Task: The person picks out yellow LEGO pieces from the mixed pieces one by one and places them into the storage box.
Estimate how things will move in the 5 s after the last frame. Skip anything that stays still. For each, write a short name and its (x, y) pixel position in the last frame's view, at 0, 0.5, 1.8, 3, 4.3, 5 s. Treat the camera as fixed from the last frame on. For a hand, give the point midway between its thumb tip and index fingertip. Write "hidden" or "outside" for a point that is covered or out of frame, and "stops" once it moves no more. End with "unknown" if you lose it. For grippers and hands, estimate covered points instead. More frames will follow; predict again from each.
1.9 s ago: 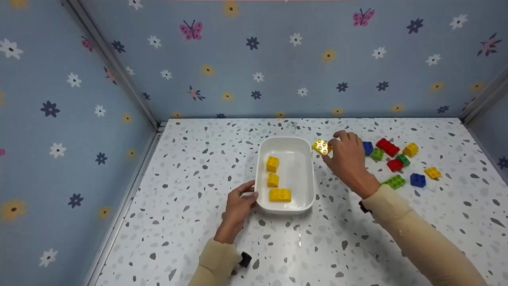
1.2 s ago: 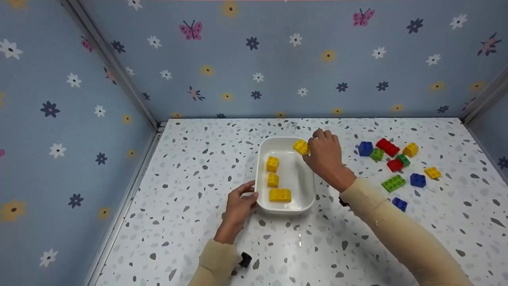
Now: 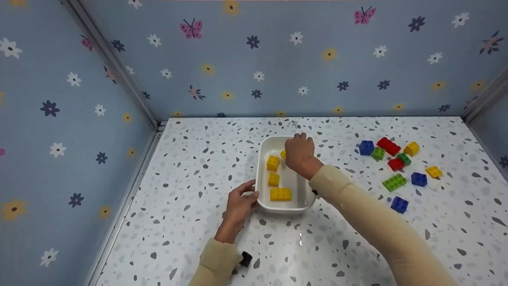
yellow rectangular LEGO brick: (284, 155) (283, 158) (284, 166) stops
right hand: (285, 148) (285, 150) (283, 156) (332, 137) (398, 138) (408, 143)

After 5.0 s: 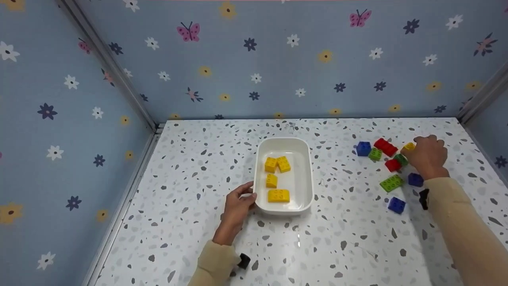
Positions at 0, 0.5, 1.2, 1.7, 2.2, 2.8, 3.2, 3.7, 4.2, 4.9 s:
yellow square LEGO brick: (409, 148) (408, 148) (407, 148) (407, 148) (405, 144) (374, 134) (348, 134) (324, 140) (307, 148) (291, 167)
right hand: (404, 144) (405, 145) (405, 147) (405, 147) (402, 141) (369, 131) (343, 131) (318, 136) (301, 145) (284, 162)

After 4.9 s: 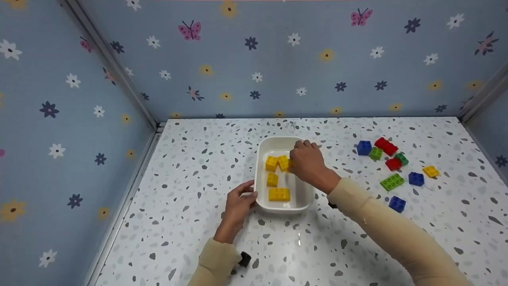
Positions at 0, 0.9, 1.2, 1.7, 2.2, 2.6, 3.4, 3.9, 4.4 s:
yellow square LEGO brick: (291, 165) (288, 177) stops
right hand: (285, 161) (283, 162) (282, 162) (282, 164) (284, 162) (296, 153) (350, 146) (383, 152) (407, 154)

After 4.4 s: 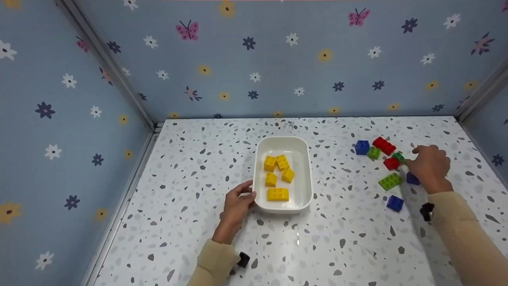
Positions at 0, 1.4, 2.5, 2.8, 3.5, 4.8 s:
yellow square LEGO brick: hidden (426, 168) (390, 147) (374, 146) (340, 149) (294, 174)
right hand: (405, 154) (426, 167) (383, 144) (368, 142) (333, 145) (290, 167)

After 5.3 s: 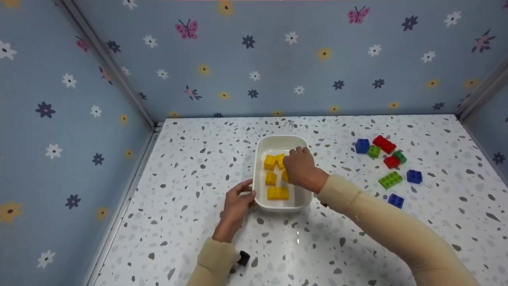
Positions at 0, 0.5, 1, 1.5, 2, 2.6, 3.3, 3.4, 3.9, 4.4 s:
right hand: (284, 168) (284, 171) (282, 173) (282, 174) (283, 175) (281, 166) (294, 160) (296, 159) (308, 160) (316, 162)

